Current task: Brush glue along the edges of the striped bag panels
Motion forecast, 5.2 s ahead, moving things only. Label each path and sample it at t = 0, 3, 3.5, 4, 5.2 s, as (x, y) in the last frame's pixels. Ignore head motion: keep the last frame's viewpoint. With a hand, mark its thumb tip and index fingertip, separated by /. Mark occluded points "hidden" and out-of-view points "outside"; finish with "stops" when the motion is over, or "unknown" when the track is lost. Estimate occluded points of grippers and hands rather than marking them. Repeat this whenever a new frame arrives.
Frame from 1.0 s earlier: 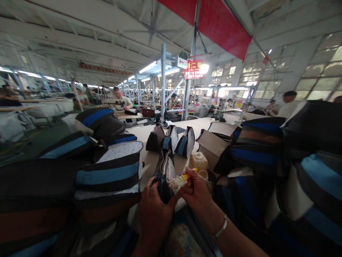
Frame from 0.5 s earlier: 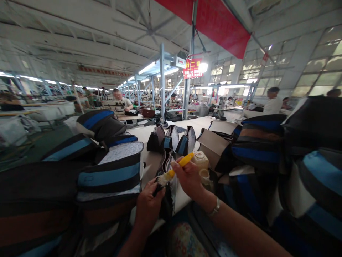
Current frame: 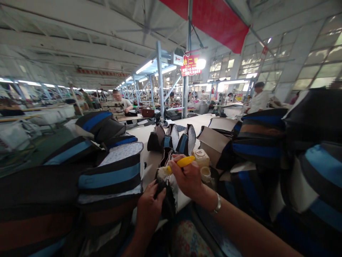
yellow-handled glue brush: (175, 166) hidden (223, 153) (208, 167) (188, 156)
black bag panel with light blue stripe: (167, 187) (142, 136) stops
black bag panel with light blue stripe: (112, 171) (126, 167) (164, 180) (168, 177) (173, 181)
left hand: (164, 189)/(164, 182) (128, 167)/(129, 166) (184, 210)/(185, 214) (164, 215)/(155, 197) (176, 182)/(179, 178)

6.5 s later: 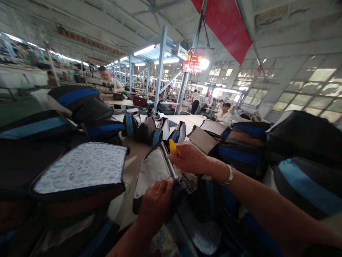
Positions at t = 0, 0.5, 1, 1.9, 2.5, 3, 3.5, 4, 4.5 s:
yellow-handled glue brush: (174, 151) (171, 164) (167, 177) hidden hidden (183, 170) (166, 166) (174, 160) (175, 164)
black bag panel with light blue stripe: (158, 178) (158, 179) (153, 182) (162, 184) (151, 176) (154, 173) (152, 176) stops
left hand: (165, 192)/(171, 181) (152, 178)/(149, 170) (147, 192)/(144, 180) (149, 173)/(152, 177) (153, 144)/(154, 139) (149, 192)/(147, 178) (153, 182)/(156, 183) (156, 182)/(158, 186) (155, 185)/(158, 188)

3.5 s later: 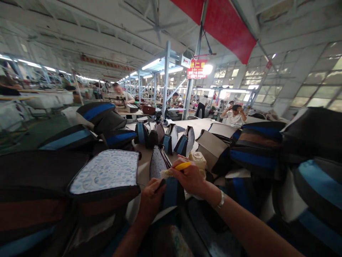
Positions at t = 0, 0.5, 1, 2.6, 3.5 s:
yellow-handled glue brush: (177, 168) (185, 163) (185, 166) hidden (173, 163)
black bag panel with light blue stripe: (165, 178) (167, 179) (166, 178) (165, 179) (166, 194)
left hand: (166, 185)/(169, 186) (169, 185)/(171, 188) (168, 187)/(171, 190) (155, 194)/(152, 187) (160, 192)/(161, 184)
right hand: (174, 169)/(175, 172) (180, 162)/(183, 166) (183, 165)/(184, 169) unknown

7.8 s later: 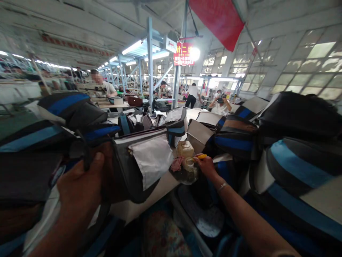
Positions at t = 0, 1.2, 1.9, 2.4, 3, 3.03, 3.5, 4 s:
yellow-handled glue brush: (198, 158) (198, 149) (183, 146) (180, 147) (168, 149) (169, 146) (171, 153) (165, 155)
black bag panel with brown and blue stripes: (136, 164) (154, 180) (158, 179) (154, 181) (152, 181) (155, 180) (143, 170) (145, 171)
left hand: (107, 161)/(111, 168) (152, 175)/(151, 181) (160, 174)/(159, 180) (161, 177)/(165, 169) (158, 176)/(162, 169) (156, 174)/(160, 167) (132, 155)/(125, 151) (142, 161)/(139, 154)
right hand: (194, 157)/(194, 158) (196, 147)/(196, 150) (175, 152)/(177, 154) (171, 149)/(178, 154) (165, 150)/(177, 153) (166, 147)/(177, 151) (172, 145)/(177, 151) (168, 149)/(172, 155)

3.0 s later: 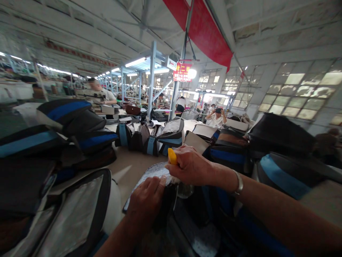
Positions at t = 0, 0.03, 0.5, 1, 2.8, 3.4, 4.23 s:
yellow-handled glue brush: (173, 160) (173, 157) (171, 164) (165, 166) (182, 171) (173, 169) (174, 164)
black bag panel with brown and blue stripes: (154, 191) (157, 191) (143, 181) (145, 181) (140, 178) (136, 179) (140, 181)
left hand: (159, 187)/(164, 179) (158, 184)/(161, 177) (134, 164)/(126, 160) (142, 171)/(140, 164) (126, 162)/(135, 161) (146, 185)/(147, 183) (149, 185)/(149, 191)
right hand: (170, 160)/(180, 164) (170, 158)/(180, 162) (173, 156)/(177, 162) (168, 159)/(171, 166) (184, 166)/(185, 172) (175, 164)/(177, 171) (168, 162)/(169, 166)

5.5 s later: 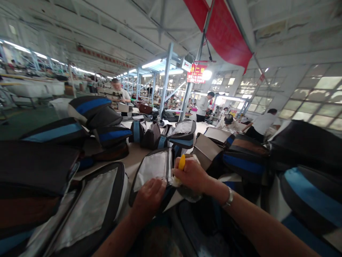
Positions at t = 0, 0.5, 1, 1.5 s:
yellow-handled glue brush: (181, 166) (172, 171) (170, 174) (168, 155)
black bag panel with brown and blue stripes: (153, 175) (153, 184) (153, 186) (156, 188)
left hand: (163, 186)/(167, 182) (140, 167)/(133, 162) (145, 176)/(142, 167) (148, 179)/(150, 169)
right hand: (175, 169)/(180, 174) (175, 164)/(177, 170) (174, 166)/(177, 175) (171, 149)/(174, 153)

